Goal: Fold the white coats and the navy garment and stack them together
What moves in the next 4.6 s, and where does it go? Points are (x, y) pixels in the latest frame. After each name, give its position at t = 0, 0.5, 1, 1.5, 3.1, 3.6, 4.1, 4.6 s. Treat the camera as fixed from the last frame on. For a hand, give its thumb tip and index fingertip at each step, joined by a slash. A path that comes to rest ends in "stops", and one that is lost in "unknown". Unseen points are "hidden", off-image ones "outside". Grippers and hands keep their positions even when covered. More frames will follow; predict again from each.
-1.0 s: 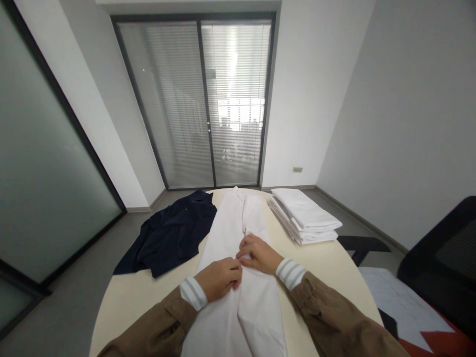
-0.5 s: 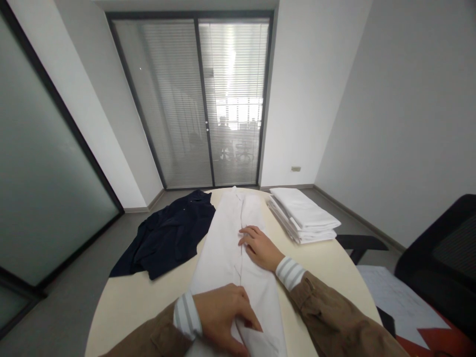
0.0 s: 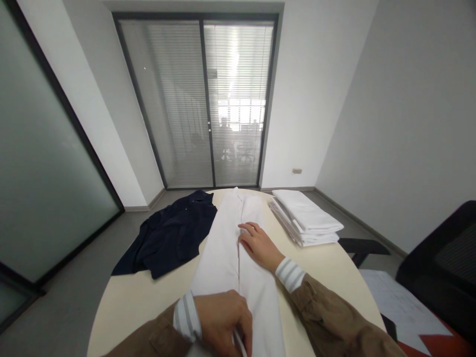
white coat: (238, 268) (235, 267) (235, 268) (235, 267) (238, 269) (239, 268) (238, 258) (237, 252)
right hand: (244, 241)/(240, 242) (238, 243)/(235, 243) (243, 243)/(238, 243) (239, 241)/(236, 241) (239, 260)/(233, 241) (251, 243)/(244, 234) (262, 209)/(259, 203) (262, 200)/(259, 198)

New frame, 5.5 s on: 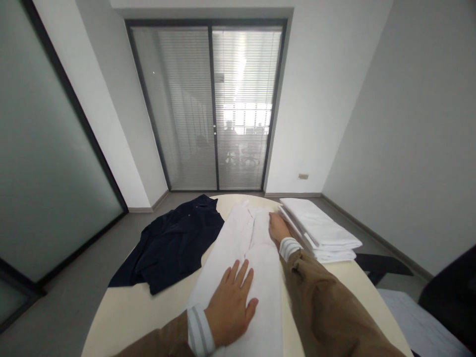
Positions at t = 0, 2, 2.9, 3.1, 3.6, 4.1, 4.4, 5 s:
white coat: (242, 270) (251, 277) (252, 286) (253, 287) (255, 289) (256, 287) stops
left hand: (255, 301)/(255, 271) (266, 282)/(256, 260) (258, 303)/(266, 286) (261, 298)/(269, 292) (275, 348)/(278, 340) outside outside outside
right hand: (273, 221)/(269, 213) (247, 240)/(247, 230) (253, 257)/(250, 242) (255, 254)/(252, 240) (258, 258)/(254, 247) (256, 263)/(251, 247) (254, 270)/(251, 248) (254, 279)/(250, 251)

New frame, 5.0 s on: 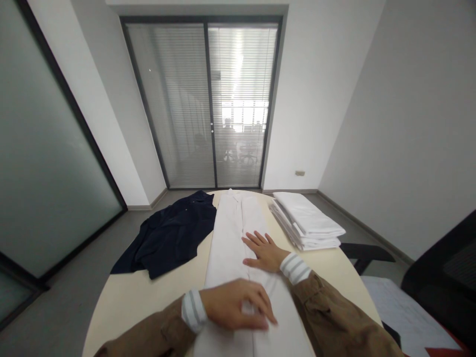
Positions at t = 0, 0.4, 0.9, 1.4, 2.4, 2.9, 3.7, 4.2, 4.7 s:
white coat: (245, 266) (245, 267) (245, 267) (245, 263) (244, 264) (245, 265) (246, 272) (249, 285) (250, 272)
left hand: (265, 329)/(266, 329) (221, 237)/(222, 228) (219, 231)/(218, 223) (221, 227)/(224, 219) (222, 229)/(224, 213) unknown
right hand: (244, 262)/(242, 239) (251, 283)/(244, 252) (252, 236)/(251, 237) (259, 221)/(259, 216) (256, 221)/(252, 221) (258, 216)/(258, 218) (270, 241)/(260, 216) (278, 268)/(262, 251) (271, 268)/(262, 237)

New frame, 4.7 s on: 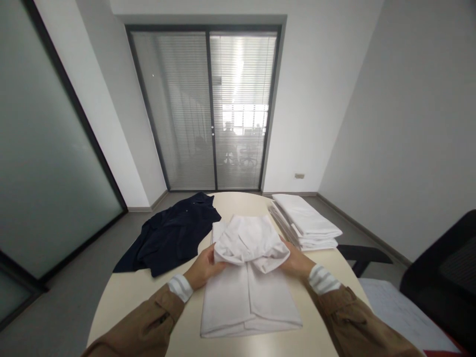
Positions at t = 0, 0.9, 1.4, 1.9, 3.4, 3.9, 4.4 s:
white coat: (249, 270) (247, 276) (247, 278) (246, 280) (248, 289) (249, 287) (246, 281)
left hand: (228, 264)/(230, 244) (220, 255)/(215, 244) (223, 258)/(216, 244) (220, 257)/(212, 242) (218, 267)/(220, 250) (217, 234)/(213, 235) (217, 228)/(215, 221)
right hand: (269, 266)/(261, 236) (266, 247)/(269, 234) (267, 248)/(273, 252) (271, 252)/(275, 254) (269, 243)/(271, 250) (267, 228)/(266, 235) unknown

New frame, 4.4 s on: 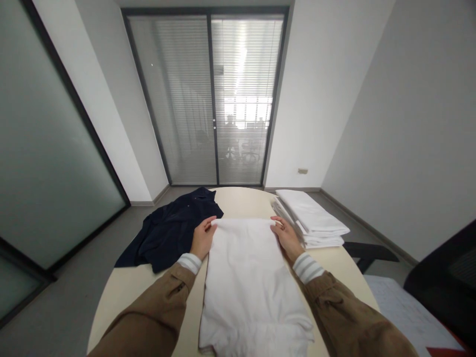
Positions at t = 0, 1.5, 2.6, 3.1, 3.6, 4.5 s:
white coat: (249, 280) (250, 277) (251, 269) (247, 246) (246, 248) (247, 250)
left hand: (219, 225)/(216, 218) (225, 227)/(219, 217) (260, 332)/(268, 278) (243, 265)/(237, 245) (225, 249)/(227, 245) (223, 252)/(218, 238)

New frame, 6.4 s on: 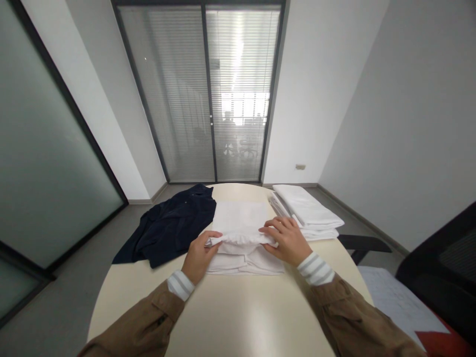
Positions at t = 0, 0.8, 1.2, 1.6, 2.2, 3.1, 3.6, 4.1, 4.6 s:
left hand: (221, 242)/(221, 238) (223, 248)/(227, 246) (233, 262)/(230, 256) (237, 270)/(232, 265) (236, 274)/(235, 260) (238, 270)/(238, 266) (239, 268)/(238, 266) (233, 259)/(233, 257) (233, 259)/(233, 255)
right hand: (263, 242)/(260, 231) (253, 249)/(250, 246) (251, 262)/(251, 252) (254, 267)/(250, 261) (256, 266)/(253, 262) (257, 272)/(249, 264) (271, 276)/(264, 255) (273, 265)/(273, 258) (278, 265)/(279, 260)

